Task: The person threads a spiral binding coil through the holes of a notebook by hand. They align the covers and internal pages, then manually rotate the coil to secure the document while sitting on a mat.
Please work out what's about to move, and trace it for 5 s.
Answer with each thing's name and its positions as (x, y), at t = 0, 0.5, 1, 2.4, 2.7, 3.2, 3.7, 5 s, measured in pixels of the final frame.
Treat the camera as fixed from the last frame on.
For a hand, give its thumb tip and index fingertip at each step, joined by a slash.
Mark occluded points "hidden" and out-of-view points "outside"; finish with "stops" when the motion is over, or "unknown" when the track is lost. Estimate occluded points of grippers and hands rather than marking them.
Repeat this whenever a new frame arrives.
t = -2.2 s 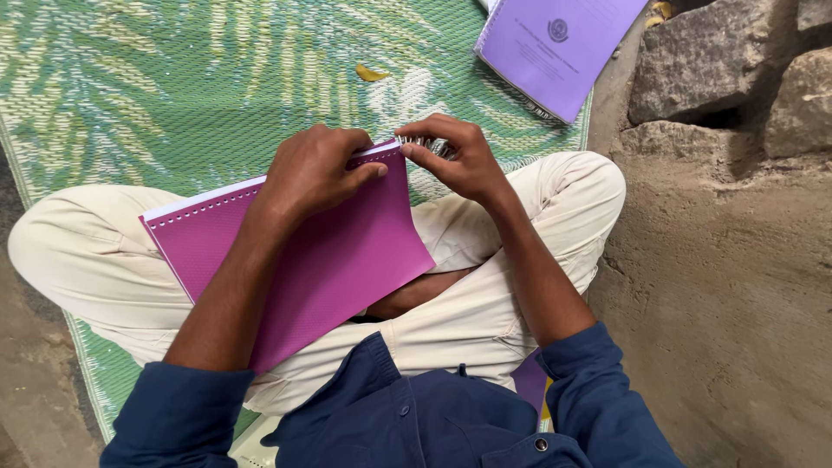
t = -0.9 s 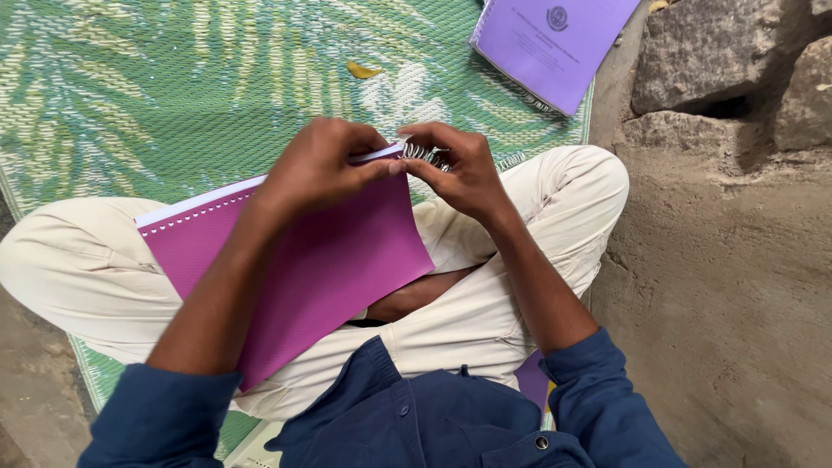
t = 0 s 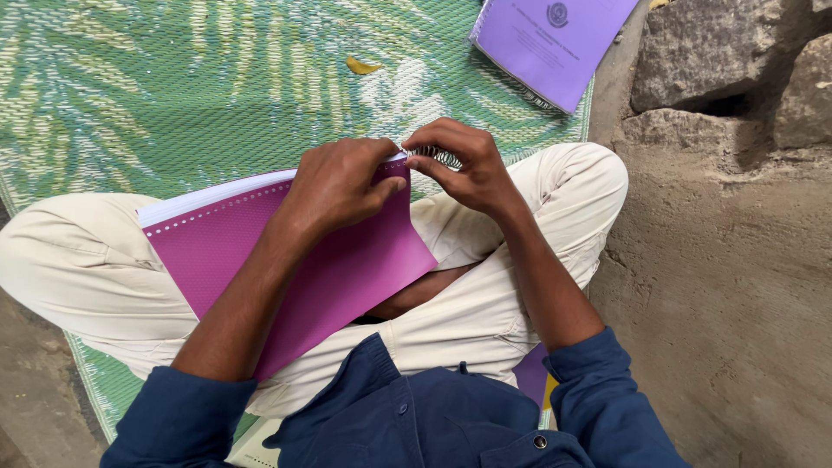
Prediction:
white spiral binding coil: (449, 159) (453, 173) (452, 180) (457, 170) (461, 175) (461, 172) (450, 172) (451, 163)
left hand: (402, 186)/(390, 164) (397, 189)/(400, 177) (377, 166)/(371, 173) (401, 185)/(397, 160) (404, 182)/(397, 160) (400, 187)/(400, 162) (404, 187)/(399, 163) (406, 186)/(403, 168)
right hand: (410, 166)/(407, 146) (421, 192)/(414, 160) (411, 197)/(416, 181) (412, 178)/(415, 164) (418, 170)/(419, 164) (419, 180)/(415, 164) (417, 179)/(420, 165) (417, 182)/(410, 156)

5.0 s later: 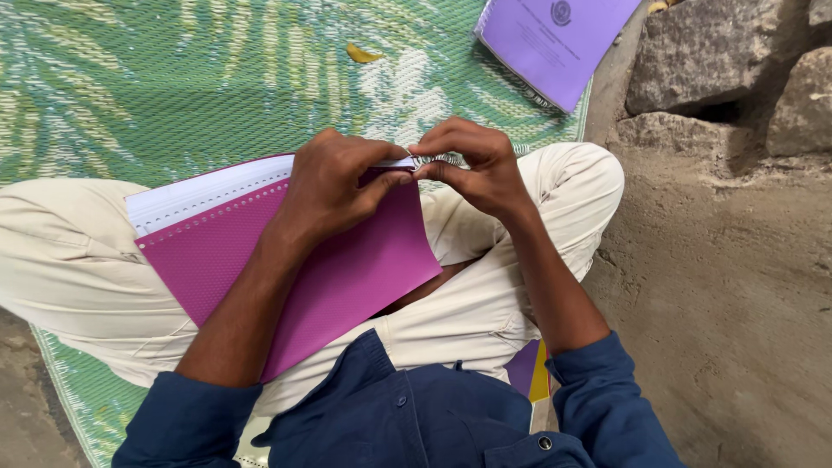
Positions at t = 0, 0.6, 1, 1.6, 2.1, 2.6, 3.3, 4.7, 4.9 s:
magenta-covered punched notebook: (307, 264) (305, 265) (302, 268) (280, 264) (271, 283) (284, 268) (335, 235) (288, 132) (270, 115)
white spiral binding coil: (452, 160) (458, 155) (445, 152) (459, 187) (479, 197) (449, 187) (455, 174) (459, 161) (456, 158)
left hand: (405, 181)/(403, 163) (405, 179)/(400, 163) (405, 186)/(401, 171) (405, 200)/(408, 189) (409, 242)/(414, 226) (403, 197)/(403, 189) (243, 230)/(245, 159) (236, 142)/(187, 38) (390, 168)/(407, 117)
right hand: (416, 177)/(411, 151) (415, 165)/(418, 153) (417, 169)/(416, 150) (424, 204)/(430, 178) (441, 238)/(439, 231) (422, 204)/(424, 179) (415, 196)/(413, 176) (394, 164)/(385, 133) (396, 162)/(390, 135)

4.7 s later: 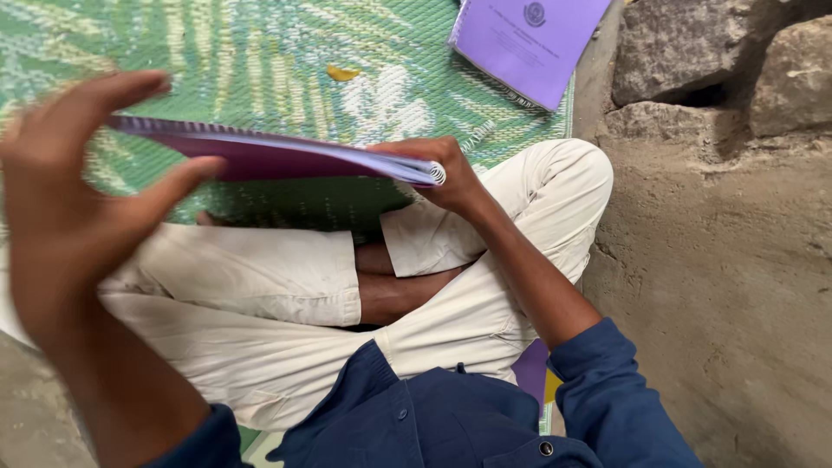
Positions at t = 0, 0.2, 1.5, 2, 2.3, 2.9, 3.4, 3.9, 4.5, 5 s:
magenta-covered punched notebook: (279, 156) (259, 142) (331, 134) (332, 118) (355, 90) (358, 63) (351, 52) (376, 104) (407, 69) (382, 104)
white spiral binding coil: (445, 166) (434, 172) (520, 17) (527, 43) stops
left hand: (223, 171)/(169, 82) (376, 180)/(387, 130) (265, 105)/(252, 84) (257, 90)/(246, 64) (280, 102)/(268, 72) (285, 77)/(288, 58) (292, 59)/(298, 44) (309, 81)/(306, 36) (361, 106)/(356, 96) (326, 114)/(323, 84)
right hand: (384, 175)/(372, 147) (386, 174)/(378, 148) outside/(516, 51) (388, 131)/(391, 100) (424, 108)/(432, 78) (413, 86)/(415, 64) (431, 90)/outside (422, 101)/(412, 78) (414, 109)/(421, 83) (453, 113)/(448, 86)

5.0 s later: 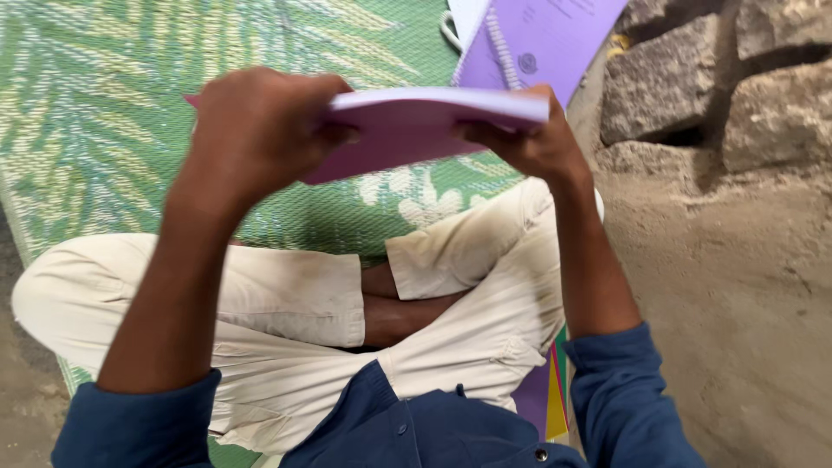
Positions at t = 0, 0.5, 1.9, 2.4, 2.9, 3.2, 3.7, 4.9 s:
magenta-covered punched notebook: (397, 127) (398, 74) (375, 100) (358, 89) (420, 115) (392, 100) (405, 118) (401, 117)
left hand: (345, 134)/(344, 107) (340, 103)/(323, 77) (377, 198)/(392, 206) (322, 110)/(305, 77) (371, 133)/(374, 111) (363, 125)/(350, 104) (375, 143)/(367, 112) (374, 136)/(368, 104)
right hand: (461, 138)/(457, 113) (465, 111)/(477, 88) (416, 136)/(415, 128) (424, 143)/(425, 135) (418, 118)/(411, 104) (407, 129)/(412, 108) (422, 132)/(428, 104) (420, 132)/(421, 101)

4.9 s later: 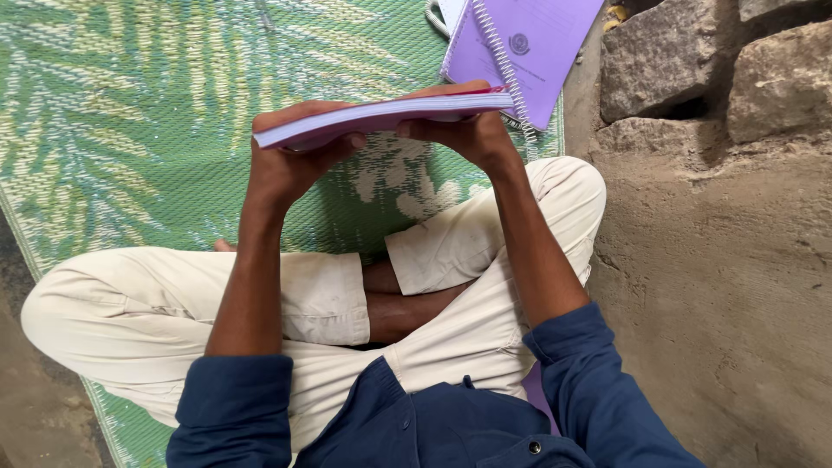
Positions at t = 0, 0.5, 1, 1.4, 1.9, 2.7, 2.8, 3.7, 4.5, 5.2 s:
magenta-covered punched notebook: (383, 120) (274, 72) (345, 137) (336, 167) (295, 165) (295, 332) (296, 334) (299, 336) (299, 339) (301, 343)
white spiral binding coil: (504, 65) (504, 65) (504, 65) (504, 65) (505, 32) (416, 181) (415, 200) (433, 202) (440, 211) (447, 219)
left hand: (358, 141)/(349, 110) (264, 105)/(232, 92) (377, 222)/(383, 232) (361, 156)/(349, 86) (336, 154)/(320, 150) (350, 245)/(332, 236) (353, 238)/(336, 234) (364, 241)/(347, 240) (378, 246)/(374, 228) (383, 249)/(386, 243)
right hand: (405, 133)/(402, 101) (420, 130)/(416, 123) (421, 118)/(419, 114) (430, 137)/(403, 120) (494, 14)/outside (390, 184)/(369, 169) (385, 208)/(372, 192) (390, 221)/(390, 205) (402, 233)/(400, 216) (408, 246)/(405, 233)

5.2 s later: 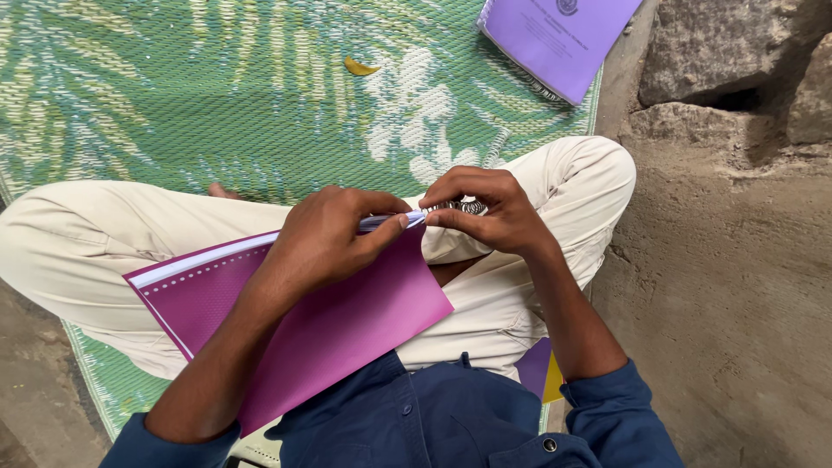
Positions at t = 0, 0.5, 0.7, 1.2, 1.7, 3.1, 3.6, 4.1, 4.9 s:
magenta-covered punched notebook: (306, 312) (307, 315) (308, 316) (308, 319) (299, 319) (292, 315) (299, 319) (297, 320) (280, 312)
white spiral binding coil: (481, 199) (486, 210) (484, 214) (475, 215) (479, 196) (474, 194) (467, 194) (465, 199) (494, 204)
left hand: (405, 222)/(405, 215) (406, 219)/(409, 212) (411, 225)/(415, 216) (426, 240)/(416, 222) (419, 242)/(414, 227) (409, 244)/(406, 225) (371, 245)/(381, 237) (377, 256)/(410, 219) (418, 255)/(420, 233)
right hand: (430, 221)/(427, 207) (440, 241)/(439, 226) (439, 230)/(438, 211) (434, 233)/(436, 212) (434, 243)/(427, 218) (426, 240)/(417, 219) (431, 237)/(419, 217) (432, 244)/(428, 213) (440, 251)/(432, 239)

